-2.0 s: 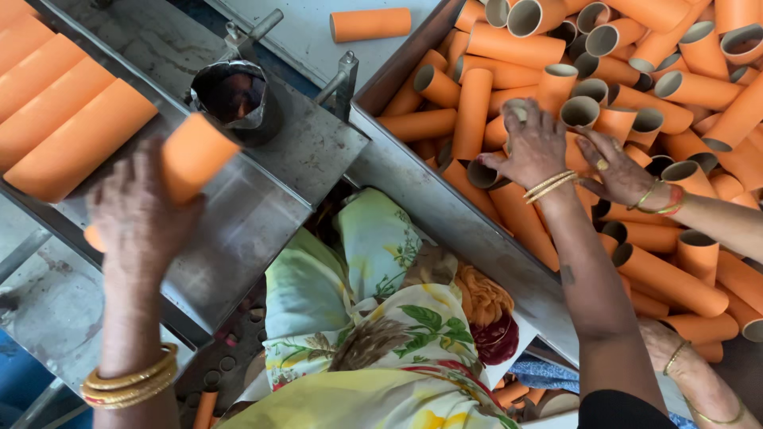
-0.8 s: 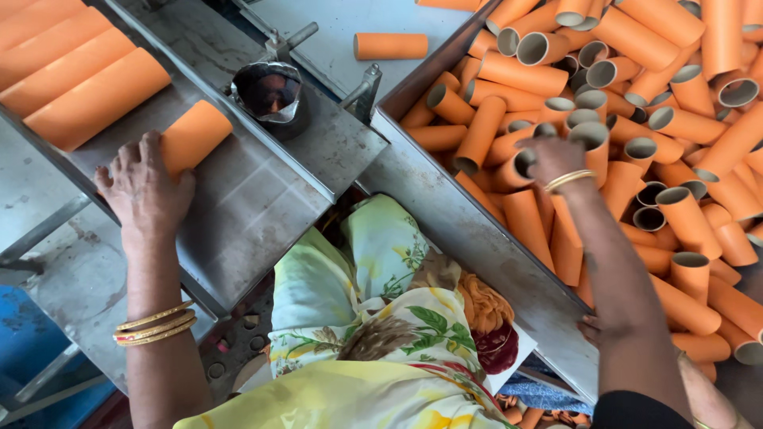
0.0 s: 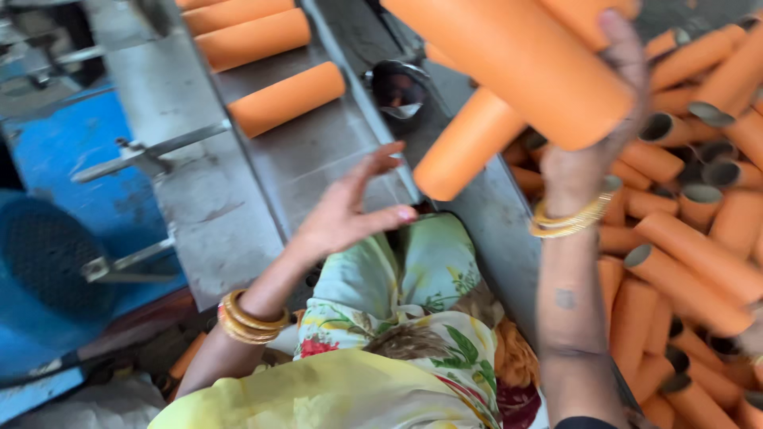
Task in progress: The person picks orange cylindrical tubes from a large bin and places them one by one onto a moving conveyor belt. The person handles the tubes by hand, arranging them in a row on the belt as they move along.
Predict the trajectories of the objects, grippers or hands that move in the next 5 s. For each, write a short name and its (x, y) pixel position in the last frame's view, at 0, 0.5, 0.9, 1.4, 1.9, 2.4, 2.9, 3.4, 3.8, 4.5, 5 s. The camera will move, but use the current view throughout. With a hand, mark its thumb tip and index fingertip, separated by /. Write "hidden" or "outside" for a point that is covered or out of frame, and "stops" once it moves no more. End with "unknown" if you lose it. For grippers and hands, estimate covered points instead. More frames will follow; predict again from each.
bunch of orange cardboard tubes: (513, 72) (339, 102) (351, 100) (322, 114) (317, 135) (279, 100) (270, 76) (282, 66) (282, 35) stops
orange cardboard tube: hidden hidden hidden hidden hidden hidden hidden hidden (690, 186) (406, 82) (384, 99)
left hand: (405, 220)/(392, 148) (312, 210)/(299, 165) (275, 179)/(278, 128) (291, 176)/(271, 135) (301, 140)/(276, 100) (325, 164)/(300, 96) (328, 143)/(303, 90) (328, 140)/(306, 94) (510, 259)/(533, 171) (320, 129)/(308, 63) (316, 140)/(307, 85)
right hand: (571, 68)/(598, 27) (399, 89)/(387, 64) (421, 79)/(404, 62) (379, 91)/(368, 68) (380, 145)/(369, 123) (442, 148)/(442, 110) (611, 254)/(638, 228) (637, 241)/(642, 232) (667, 239)/(676, 243) (584, 254)/(612, 254) (606, 270)/(620, 254)

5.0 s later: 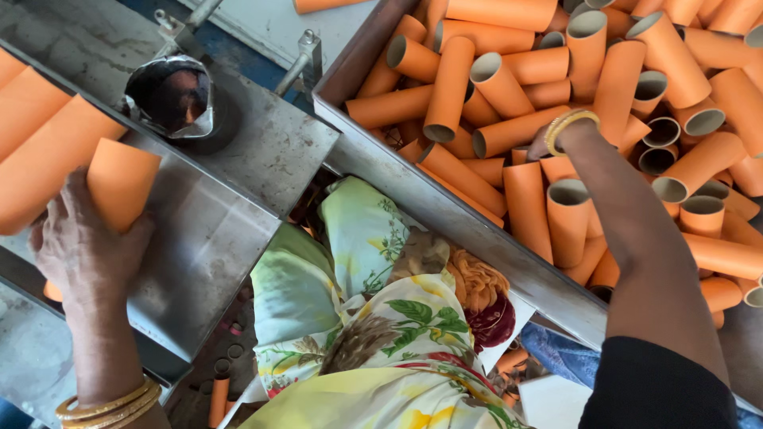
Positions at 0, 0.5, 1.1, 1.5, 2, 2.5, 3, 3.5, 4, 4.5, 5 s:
orange cardboard tube: (107, 203) (96, 216) (110, 226) (91, 239) outside outside outside outside hidden hidden hidden
bunch of orange cardboard tubes: hidden hidden (550, 190) (578, 159) (346, 109) (183, 199) (137, 169) (108, 154) (39, 147) stops
orange cardboard tube: hidden hidden hidden hidden hidden hidden (462, 166) (466, 143) (324, 277) (119, 206) (114, 187)
left hand: (147, 224)/(83, 182) (140, 224)/(74, 183) (153, 223)/(92, 184) (150, 222)/(93, 193) (68, 225)/(4, 203) (169, 286)/(71, 230) (128, 229)/(38, 202) (81, 189)/(14, 168) (332, 299)/(288, 213) (142, 240)/(82, 204) (146, 232)/(96, 199)
right hand: (525, 160)/(535, 132) (564, 177)/(554, 139) (575, 177)/(558, 161) (618, 153)/(590, 140) (366, 136)/(341, 108) (182, 205)/(158, 174) (341, 127)/(322, 96) (477, 165)/(471, 124) (360, 287)/(341, 221) (559, 185)/(578, 170) (581, 249)/(592, 212)

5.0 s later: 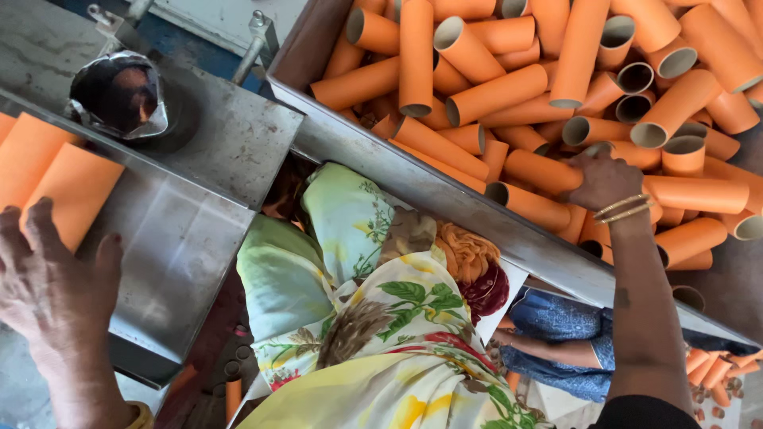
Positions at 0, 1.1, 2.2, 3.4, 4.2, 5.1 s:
orange cardboard tube: (60, 209) outside hidden hidden hidden hidden
orange cardboard tube: (545, 174) (89, 217) (9, 221) hidden hidden hidden
orange cardboard tube: hidden (232, 212) (77, 246) outside outside hidden
orange cardboard tube: hidden hidden hidden (346, 262) (48, 229) outside
orange cardboard tube: hidden hidden hidden (490, 162) (494, 122) (69, 238)
left hand: (110, 249)/(46, 223) (125, 262)/(29, 218) (99, 292)/(45, 277) (322, 289)/(315, 223) (93, 268)/(21, 246) (107, 275)/(22, 241)
right hand: (562, 202)/(570, 162) (327, 198)/(304, 151) (457, 142)/(457, 120) (396, 231)/(379, 223) (505, 115)/(507, 90) (486, 98)/(478, 56)

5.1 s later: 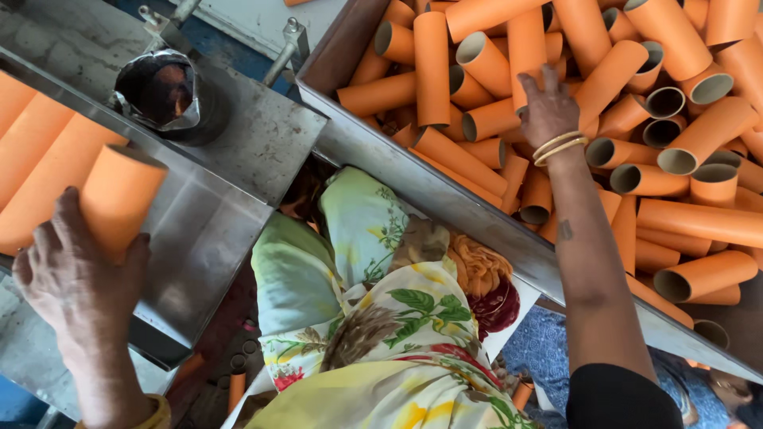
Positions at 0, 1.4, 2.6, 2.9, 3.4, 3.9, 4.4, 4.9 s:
orange cardboard tube: (113, 209) (32, 176) (32, 176) (32, 176) hidden hidden hidden hidden
orange cardboard tube: (528, 57) (110, 192) (63, 196) (15, 190) stops
bunch of orange cardboard tubes: hidden hidden (445, 101) (206, 172) (50, 291) (109, 253) (92, 247) (97, 222)
left hand: (143, 248)/(73, 207) (134, 254)/(79, 223) (106, 224)/(37, 215) (68, 256)/(33, 234) (38, 338)/outside (180, 281)/(107, 250) (211, 266)/(142, 244) (210, 245)/(142, 202)
right hand: (525, 113)/(522, 71) (503, 185)/(501, 159) (533, 108)/(543, 95) (305, 123)/(300, 120) (226, 201)/(203, 201) (211, 207)/(160, 182) (402, 118)/(397, 93) (476, 95)/(458, 71)

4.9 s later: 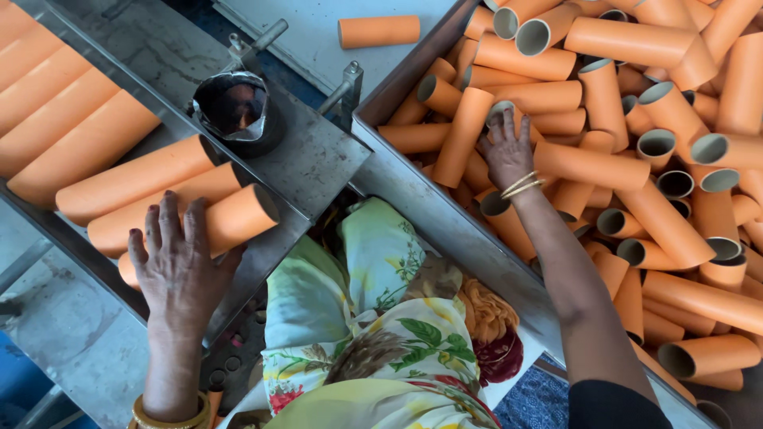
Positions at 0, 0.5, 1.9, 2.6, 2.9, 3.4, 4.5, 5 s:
bunch of orange cardboard tubes: (167, 209) (104, 193) (67, 191) (84, 179) (80, 175) (95, 145) hidden hidden
orange cardboard tube: hidden (514, 143) (190, 211) (182, 215) (175, 209) (111, 181) stops
orange cardboard tube: (463, 137) (463, 137) (463, 137) (446, 144) (455, 149) (351, 242) (183, 210) (110, 205)
bunch of orange cardboard tubes: hidden hidden hidden hidden hidden hidden (525, 210) (374, 208)
left hand: (245, 249)/(196, 198) (200, 213)/(135, 172) (170, 242)/(117, 208) (187, 257)/(134, 214) (189, 246)/(139, 209) (330, 271)/(307, 206) (201, 236)/(152, 196) (164, 249)/(132, 214)
right hand: (495, 154)/(482, 132) (539, 120)/(540, 116) (370, 137)/(365, 97) (444, 133)/(458, 89) (465, 114)/(479, 100) (409, 243)/(415, 222) (568, 207)/(554, 196) (454, 215)/(448, 184)

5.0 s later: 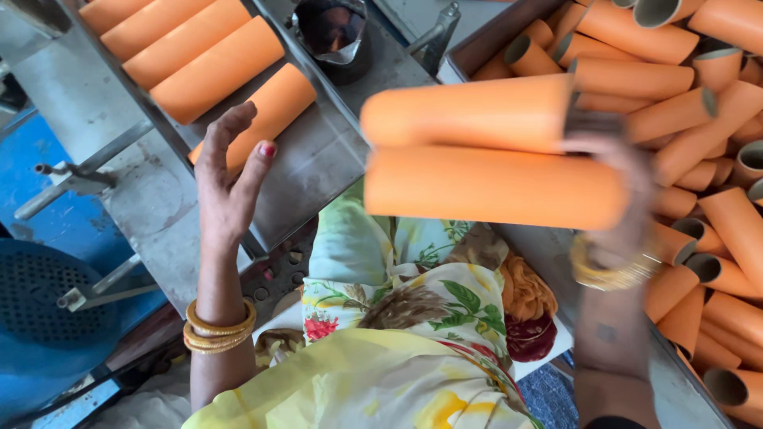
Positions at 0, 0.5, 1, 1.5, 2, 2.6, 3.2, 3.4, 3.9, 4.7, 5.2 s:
bunch of orange cardboard tubes: (489, 149) (307, 136) (301, 129) (289, 128) (286, 134) (239, 59) (239, 59) (239, 59) (239, 59) (239, 59) hidden
orange cardboard tube: hidden hidden hidden hidden hidden (647, 141) (358, 152) (274, 116) (235, 112) stops
orange cardboard tube: hidden hidden (622, 141) (622, 141) (612, 152) (695, 93) (539, 183) (583, 174) (476, 214) (278, 131) (263, 132)
orange cardboard tube: (517, 106) (517, 106) (517, 106) (517, 106) (517, 106) (517, 106) (517, 106) (517, 106) (517, 106) (502, 116) (525, 92)
left hand: (273, 147)/(250, 111) (320, 197)/(284, 111) (308, 184)/(261, 109) (300, 180)/(261, 120) (299, 182)/(260, 125) (348, 203)/(327, 148) (345, 191)/(344, 129) (292, 159)/(261, 92) (427, 247)/(434, 167) (278, 159)/(250, 117) (273, 159)/(241, 121)
right hand: (561, 180)/(565, 146) (371, 134)/(358, 106) (627, 167)/(665, 128) (616, 183)/(679, 138) (607, 172)/(632, 151) (716, 152)/(727, 151) (598, 197)/(613, 209) (631, 203)/(647, 216) (515, 228)/(526, 223) (531, 147)/(552, 106) (550, 103)/(546, 83)

